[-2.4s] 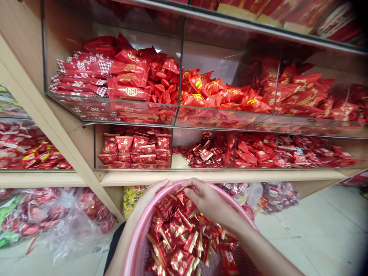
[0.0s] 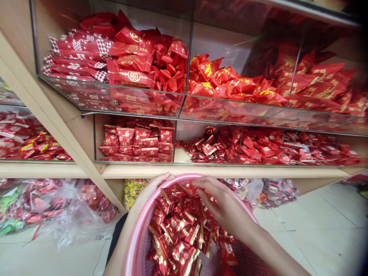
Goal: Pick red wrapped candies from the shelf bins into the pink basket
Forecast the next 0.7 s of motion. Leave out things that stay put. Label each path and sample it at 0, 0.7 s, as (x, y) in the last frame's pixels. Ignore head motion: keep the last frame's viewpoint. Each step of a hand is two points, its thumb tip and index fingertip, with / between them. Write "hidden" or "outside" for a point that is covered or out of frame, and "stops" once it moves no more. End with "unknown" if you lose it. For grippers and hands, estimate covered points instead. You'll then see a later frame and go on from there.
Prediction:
right hand: (202, 193)/(189, 185) (221, 219)/(214, 216)

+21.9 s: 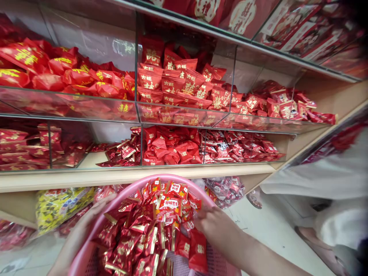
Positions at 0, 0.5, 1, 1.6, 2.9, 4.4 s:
pink plastic basket: hidden hidden hidden (159, 243) (156, 250) (160, 236)
red wrapped candy: hidden (186, 151) (188, 148) (194, 197) (193, 254) (184, 242)
right hand: (202, 222)/(200, 227) (186, 149)/(188, 144) (194, 144)/(193, 146) (201, 183)/(202, 188) (205, 256)/(184, 237) (186, 194)/(189, 191)

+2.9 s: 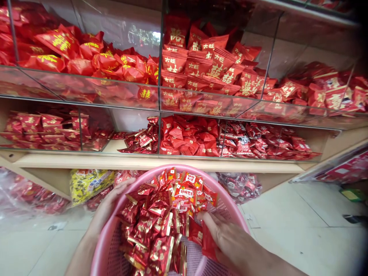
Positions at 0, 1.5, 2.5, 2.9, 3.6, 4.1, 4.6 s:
pink plastic basket: (171, 232) (174, 220) (174, 222) (172, 232) (171, 234) (171, 231) (171, 225)
red wrapped candy: (209, 241) (201, 229) (201, 229) (201, 229) (201, 229) (201, 229) hidden
red wrapped candy: hidden (209, 148) (209, 144) (211, 176) (219, 225) (219, 230) (212, 222)
right hand: (220, 245)/(198, 224) (203, 184)/(206, 182) (220, 140)/(218, 146) (223, 171)/(225, 176) (239, 221)/(232, 228) (239, 224)/(227, 227) (227, 198)/(222, 199)

